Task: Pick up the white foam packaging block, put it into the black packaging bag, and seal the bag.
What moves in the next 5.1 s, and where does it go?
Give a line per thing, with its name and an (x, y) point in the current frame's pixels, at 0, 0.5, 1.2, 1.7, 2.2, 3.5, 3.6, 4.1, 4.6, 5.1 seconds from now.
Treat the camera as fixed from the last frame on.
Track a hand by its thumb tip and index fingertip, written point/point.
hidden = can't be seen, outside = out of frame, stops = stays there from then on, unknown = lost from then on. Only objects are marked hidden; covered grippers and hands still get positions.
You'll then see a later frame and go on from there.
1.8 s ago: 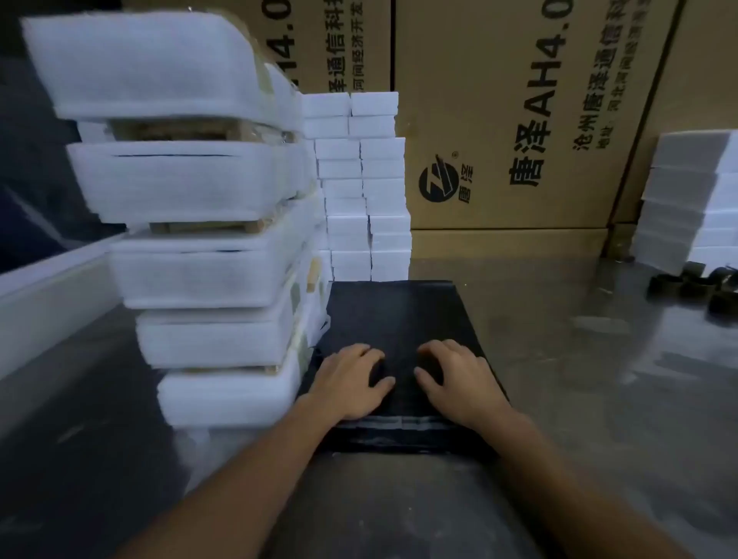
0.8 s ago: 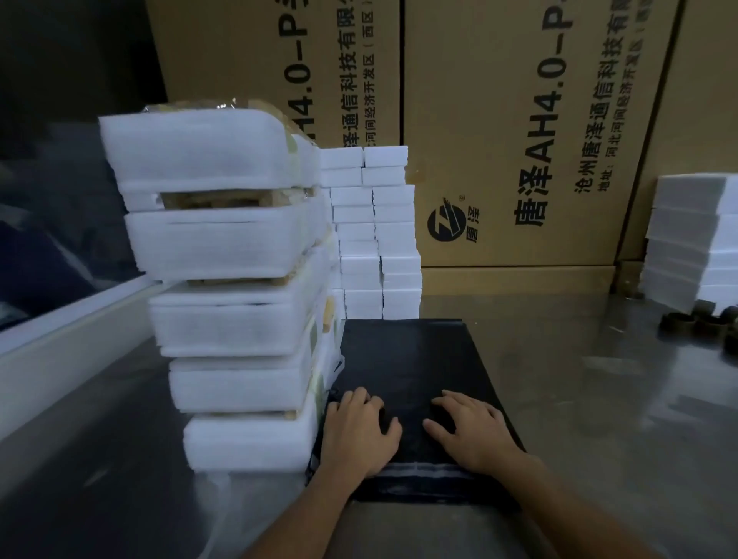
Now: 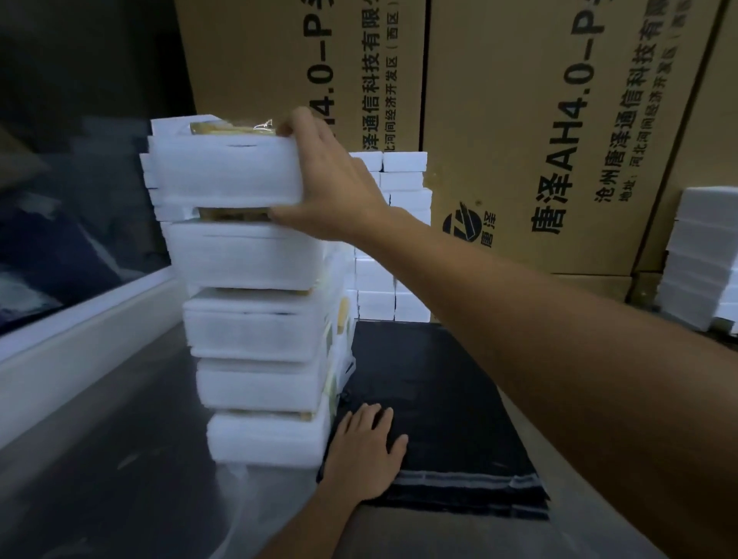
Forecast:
white foam block with wooden frame: (236, 167) (331, 171) (428, 378) (479, 384) (540, 400) (477, 462) (472, 463) (466, 440) (460, 443) (460, 445)
black plastic mailer bag: (424, 403) (424, 403) (424, 403) (424, 403) (418, 398) (421, 378) (421, 377) (423, 361) stops
left hand: (401, 432)/(388, 401) (401, 430)/(387, 399) (403, 348)/(415, 362) (411, 383)/(419, 393) (417, 428)/(420, 421) (387, 386)/(446, 340) (390, 385)/(453, 343) (386, 392)/(414, 361) (386, 437)/(385, 397) (390, 420)/(395, 384)
right hand: (269, 209)/(280, 139) (380, 227)/(403, 158) (484, 399)/(488, 378) (512, 372)/(481, 372) (600, 393)/(552, 384) (502, 427)/(479, 421) (492, 424)/(473, 421) (485, 407)/(467, 409) (487, 377)/(478, 380) (478, 375)/(471, 404)

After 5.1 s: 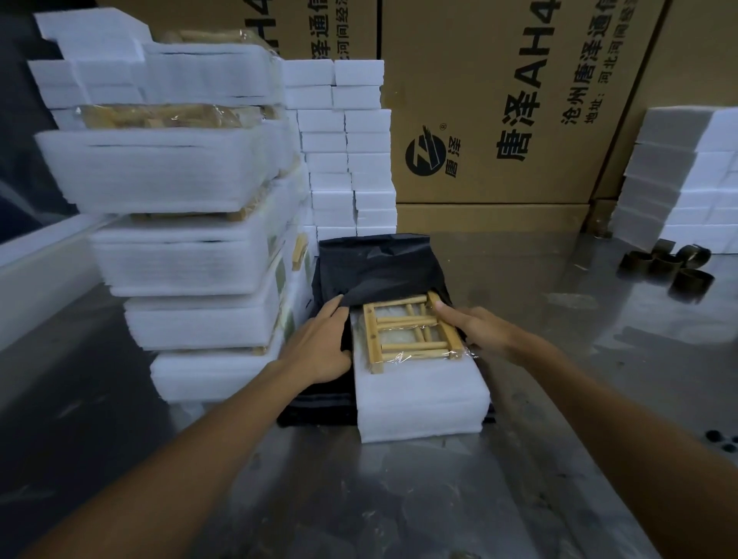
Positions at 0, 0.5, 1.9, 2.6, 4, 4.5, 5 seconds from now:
white foam block with wooden frame: (416, 367) (415, 372) (419, 335) (397, 347) (391, 359) (390, 362) (402, 361)
black plastic mailer bag: (381, 288) (396, 294) (376, 289) (373, 278) (371, 282) (376, 296) (392, 297)
left hand: (349, 350)/(354, 316) (340, 432)/(351, 328) (378, 384)/(357, 354) (367, 299)/(363, 290) (418, 273)/(410, 280) (358, 337)/(356, 322) (384, 333)/(359, 323)
right hand: (434, 299)/(429, 329) (475, 423)/(431, 325) (446, 327)/(428, 332) (424, 348)/(419, 319) (409, 394)/(399, 301) (416, 393)/(413, 327) (424, 395)/(428, 323)

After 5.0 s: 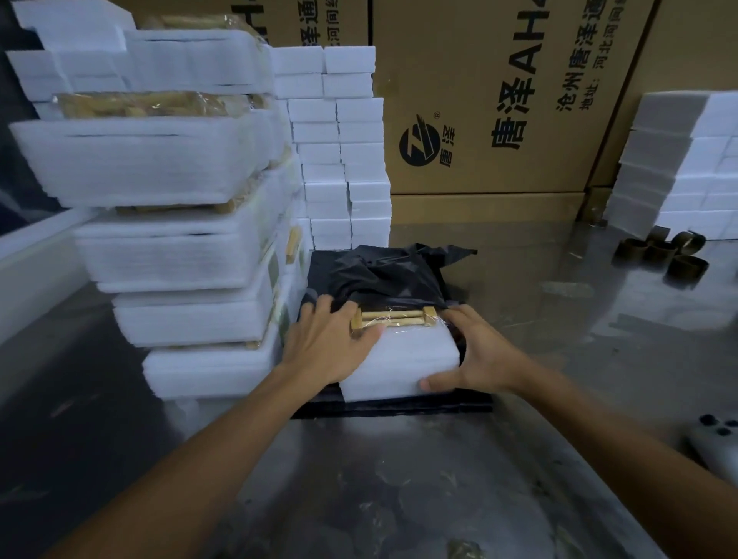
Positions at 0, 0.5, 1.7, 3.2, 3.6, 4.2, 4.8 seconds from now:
white foam block with wooden frame: (398, 353) (395, 348) (384, 334) hidden hidden hidden hidden
black plastic mailer bag: (386, 288) (379, 289) (375, 297) (370, 299) (365, 301) stops
left hand: (379, 325)/(355, 316) (369, 413)/(349, 317) (364, 336)/(326, 350) (407, 343)/(390, 346) (411, 367)/(404, 339) stops
right hand: (421, 386)/(424, 314) (431, 395)/(406, 316) (399, 340)/(439, 349) (409, 315)/(397, 309) (391, 323)/(377, 278) (395, 292)/(378, 263) (400, 312)/(383, 295)

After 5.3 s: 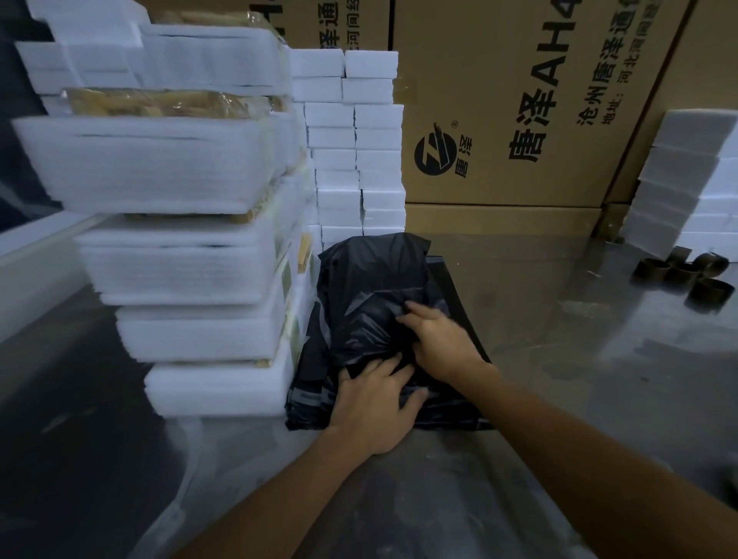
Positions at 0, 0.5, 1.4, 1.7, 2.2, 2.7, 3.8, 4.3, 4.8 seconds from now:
black plastic mailer bag: (378, 313) (397, 323) (400, 347) (396, 350) (402, 346) (402, 346) (405, 347) (412, 335) (407, 326)
left hand: (424, 386)/(414, 365) (327, 358)/(337, 361) (385, 268)/(376, 258) (383, 265)/(356, 254) (394, 299)/(353, 278) (382, 326)/(351, 293) (336, 369)/(356, 345) (341, 362)/(343, 367) (345, 320)/(339, 339)
right hand: (419, 340)/(400, 310) (481, 359)/(467, 360) (392, 263)/(399, 238) (396, 263)/(410, 260) (409, 260)/(408, 277) (420, 318)/(434, 292) (479, 367)/(447, 350) (462, 359)/(453, 349) (457, 389)/(447, 340)

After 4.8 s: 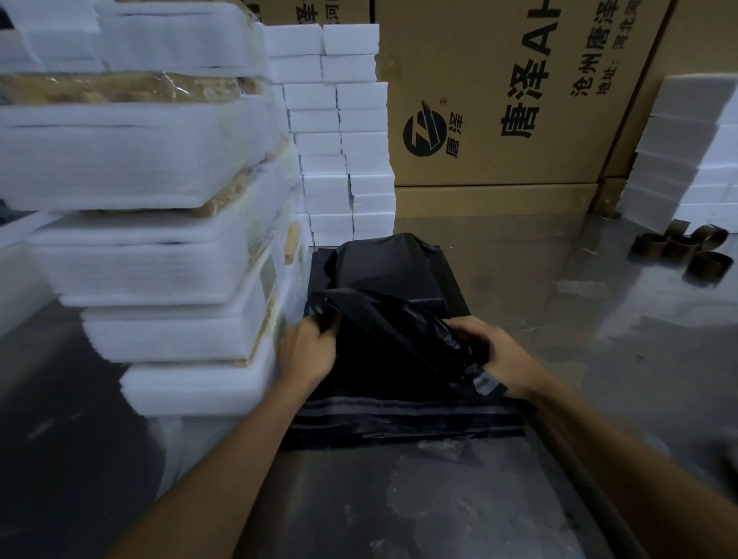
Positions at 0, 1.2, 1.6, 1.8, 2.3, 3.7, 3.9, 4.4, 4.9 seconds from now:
thin adhesive liner strip: hidden hidden hidden hidden hidden (390, 324) (423, 315) (418, 316) (417, 317)
left hand: (334, 311)/(330, 330) (326, 280)/(324, 269) (315, 277)/(322, 280) (314, 282)/(325, 290) (320, 304)/(313, 325) (330, 343)/(325, 314) (329, 340)/(327, 310) (324, 338)/(323, 317) (332, 344)/(326, 321)
right hand: (450, 375)/(439, 326) (460, 277)/(454, 269) (464, 271)/(465, 290) (481, 265)/(484, 282) (467, 301)/(462, 301) (400, 311)/(391, 302) (340, 334)/(334, 318) (331, 344)/(332, 319) (332, 342)/(332, 323)

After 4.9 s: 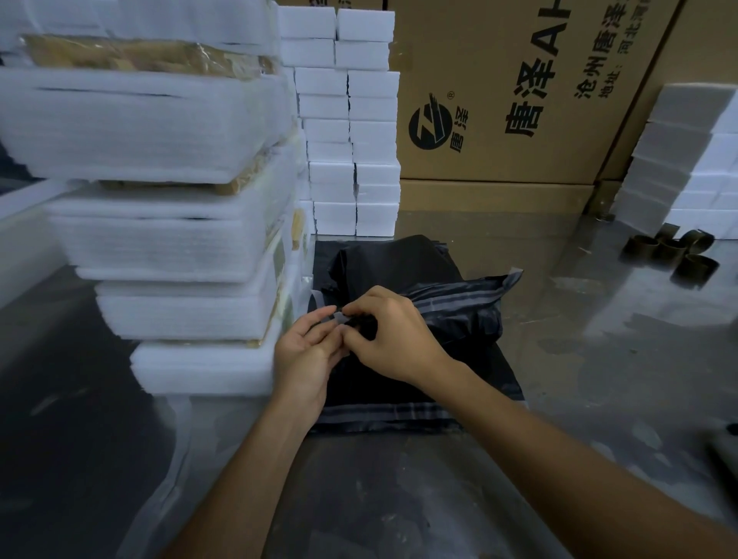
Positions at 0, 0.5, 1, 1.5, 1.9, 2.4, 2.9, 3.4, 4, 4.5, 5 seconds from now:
thin adhesive liner strip: (429, 303) (430, 302) (432, 303) (435, 285) (520, 303) (539, 286) (556, 293) hidden hidden hidden hidden
left hand: (340, 329)/(335, 306) (337, 325)/(335, 306) (343, 317)/(341, 301) (336, 328)/(336, 306) (333, 327)/(334, 305) (333, 329)/(334, 308) (329, 333)/(332, 308) (379, 337)/(366, 313) (342, 280)/(349, 310) (332, 275)/(325, 312) (334, 289)/(326, 315)
right hand: (343, 326)/(342, 307) (343, 315)/(339, 312) (350, 307)/(345, 309) (469, 256)/(465, 250) (544, 320)/(542, 301) (540, 295)/(537, 275) (531, 326)/(528, 300) (470, 324)/(466, 307) (469, 297)/(462, 287) (468, 273)/(464, 271) (453, 279)/(457, 299)

